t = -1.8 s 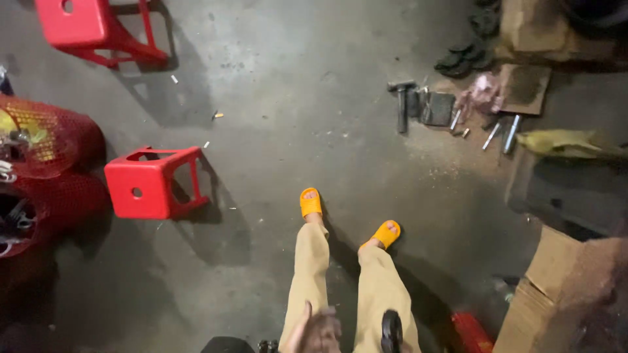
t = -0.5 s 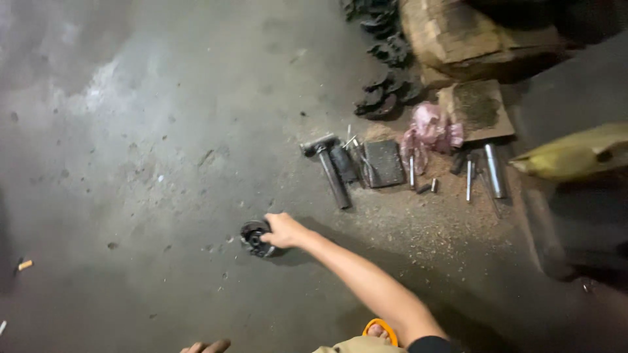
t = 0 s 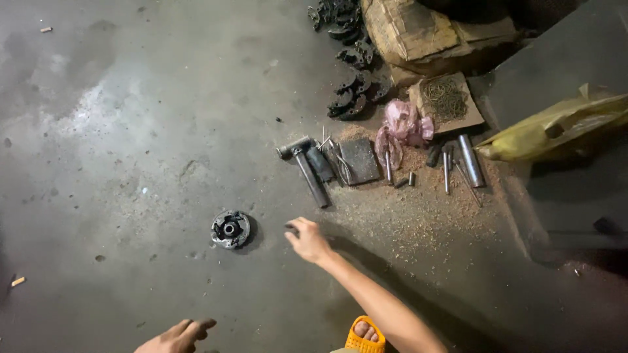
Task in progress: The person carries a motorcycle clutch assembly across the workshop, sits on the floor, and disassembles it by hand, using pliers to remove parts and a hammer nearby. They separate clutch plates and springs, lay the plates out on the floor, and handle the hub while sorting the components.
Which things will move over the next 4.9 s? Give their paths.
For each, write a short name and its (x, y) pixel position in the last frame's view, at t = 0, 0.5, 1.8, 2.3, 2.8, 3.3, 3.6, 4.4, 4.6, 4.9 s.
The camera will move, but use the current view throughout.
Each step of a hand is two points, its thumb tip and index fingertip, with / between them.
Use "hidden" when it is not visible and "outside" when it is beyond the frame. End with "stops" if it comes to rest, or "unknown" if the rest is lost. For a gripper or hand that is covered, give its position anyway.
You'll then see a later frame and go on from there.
round metal clutch assembly: (231, 229) (231, 229) (234, 233) (252, 247) (257, 249) (260, 248) (263, 247) stops
black-handled pry tool: (320, 163) (317, 162) (299, 261) (255, 256) (250, 249) (247, 239) (281, 217) (274, 231) stops
left hand: (206, 343)/(214, 320) (201, 335)/(195, 309) (245, 253)/(225, 217) (260, 269)/(236, 230) (261, 271)/(241, 236) (255, 249)/(245, 234) (248, 238)/(248, 234) (251, 243)/(250, 236) (237, 224)/(237, 219) (249, 250)/(251, 219)
right hand: (286, 234)/(286, 225) (322, 173)/(327, 163) (297, 266)/(304, 254) (262, 255)/(262, 239) (257, 250)/(252, 237) (259, 246)/(251, 235) (268, 242)/(259, 235) (280, 230)/(286, 226) (284, 231)/(290, 229) (284, 234)/(290, 231)

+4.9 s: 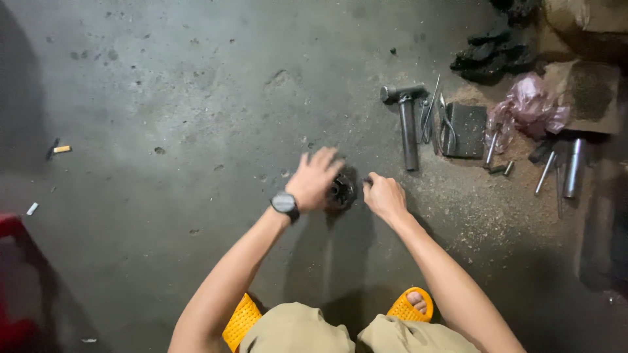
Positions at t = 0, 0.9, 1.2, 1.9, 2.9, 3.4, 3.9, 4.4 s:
black-handled pry tool: (368, 181) (352, 189) (401, 186) (362, 217) (374, 183) (373, 186) (347, 185) (391, 173)
left hand: (323, 189)/(336, 158) (341, 216)/(326, 173) (347, 206)/(324, 176) (337, 177)/(336, 175) (336, 197)/(344, 163) (343, 205)/(328, 160) (337, 214)/(324, 175) (334, 181)/(330, 169)
right hand: (365, 183)/(369, 182) (354, 193)/(353, 181) (355, 192)/(351, 178) (355, 183)/(352, 183) (371, 183)/(375, 179) (366, 183)/(370, 175) (350, 188)/(348, 177) (354, 187)/(344, 174)

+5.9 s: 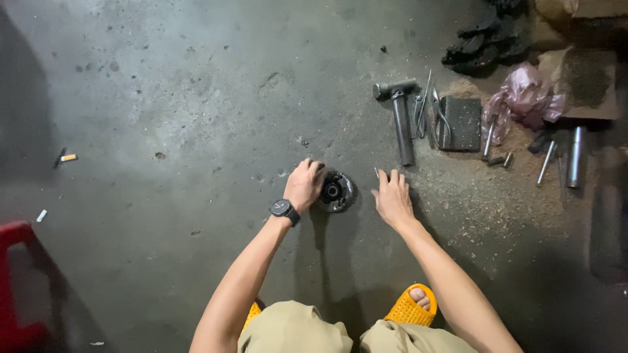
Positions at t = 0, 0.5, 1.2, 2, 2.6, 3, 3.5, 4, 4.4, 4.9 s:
round metal clutch assembly: (335, 191) (336, 191) (337, 189) (322, 178) (323, 180) (323, 180) (324, 186) (323, 181) stops
black-handled pry tool: (381, 180) (393, 189) stops
metal pliers: (441, 119) (441, 119) (459, 115) (350, 208) (340, 199) (344, 205) (354, 211) (351, 210) (341, 200) (346, 206)
left hand: (322, 176)/(320, 167) (315, 174)/(318, 167) (341, 217)/(325, 170) (326, 203)/(307, 161) (326, 203)/(306, 162) (328, 204)/(308, 163) (309, 206)/(325, 167) (326, 206)/(308, 161) stops
right hand: (373, 193)/(381, 171) (393, 147)/(399, 139) (472, 127)/(476, 121) (356, 216)/(358, 220) (350, 208)/(354, 209) (352, 217)/(358, 217) (354, 218)/(352, 224) (353, 217)/(359, 218) stops

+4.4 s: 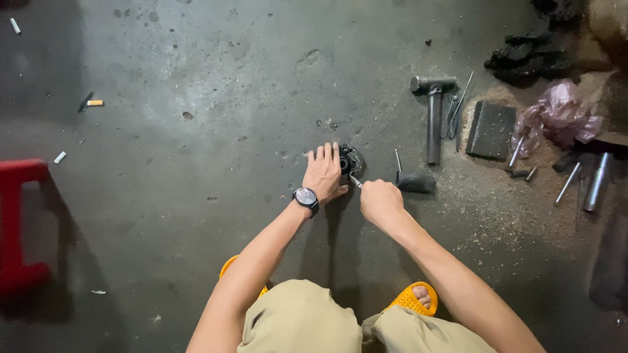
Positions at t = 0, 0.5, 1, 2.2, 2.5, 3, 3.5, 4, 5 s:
metal pliers: (360, 186) (363, 194) (364, 195) (368, 201) (363, 196) (362, 204) (384, 208) (364, 203) (362, 195)
left hand: (345, 189)/(333, 143) (344, 191)/(334, 143) (343, 190)/(336, 143) (342, 195)/(337, 147) (345, 194)/(336, 147) (346, 194)/(336, 147) (321, 180)/(344, 148) (343, 194)/(336, 144) (344, 192)/(333, 147)
right hand: (370, 200)/(374, 202) (367, 202)/(374, 203) (365, 203)/(371, 205) (370, 210)/(377, 212) (366, 207)/(376, 210) (361, 212)/(366, 214) (380, 218)/(372, 218) (365, 213)/(372, 216) (367, 207)/(374, 209)

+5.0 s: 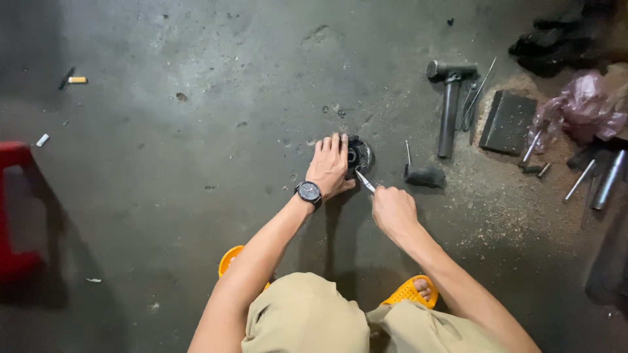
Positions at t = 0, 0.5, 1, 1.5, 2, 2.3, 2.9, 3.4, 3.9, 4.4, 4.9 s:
round metal clutch assembly: (354, 156) (356, 156) (354, 163) (349, 165) (350, 164) (349, 166) (346, 167) (346, 167) (353, 160) stops
metal pliers: (370, 186) (365, 185) (466, 122) (464, 133) stops
curved clutch shoe: hidden hidden hidden hidden (374, 167) (366, 171) (363, 162) (334, 146) (287, 130) stops
small black rubber damper: hidden hidden hidden hidden hidden hidden hidden hidden (345, 111) (343, 93) (343, 93)
left hand: (351, 183)/(343, 135) (354, 183)/(342, 135) (346, 189)/(343, 140) (352, 188)/(335, 143) (356, 187)/(333, 144) (353, 186)/(334, 144) (364, 176)/(358, 159) (332, 150)/(328, 139) (333, 165)/(334, 158) (340, 173)/(346, 158) (342, 168)/(341, 159)
right hand: (375, 199)/(382, 202) (367, 195)/(360, 199) (455, 141)/(473, 134) (350, 155)/(367, 144) (371, 156)/(387, 149) (366, 178)/(364, 162) (364, 165)/(364, 152) (349, 148)/(347, 147) (357, 116)/(353, 104) (371, 141)/(373, 132) (350, 153)/(365, 141)

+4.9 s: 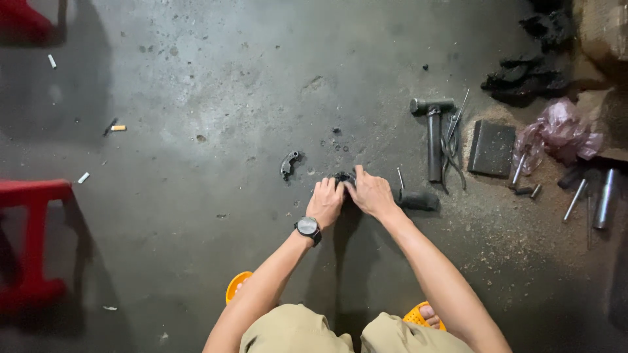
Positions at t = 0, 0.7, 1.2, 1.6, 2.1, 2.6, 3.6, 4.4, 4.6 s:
metal pliers: (450, 161) (450, 161) (450, 161) (450, 153) (451, 151) (457, 164) hidden (457, 175) (457, 175)
left hand: (340, 197)/(339, 189) (340, 197)/(340, 191) (337, 198)/(333, 179) (343, 197)/(332, 170) (339, 198)/(334, 170) (339, 199)/(334, 170) (336, 200)/(332, 173) (346, 200)/(329, 174) (347, 201)/(329, 179)
right hand: (346, 182)/(359, 171) (356, 184)/(366, 178) (413, 167)/(416, 166) (441, 164)/(456, 154) (442, 165)/(455, 165) (455, 170)/(461, 169) (345, 203)/(346, 196) (399, 191)/(405, 178) (354, 208)/(363, 188)

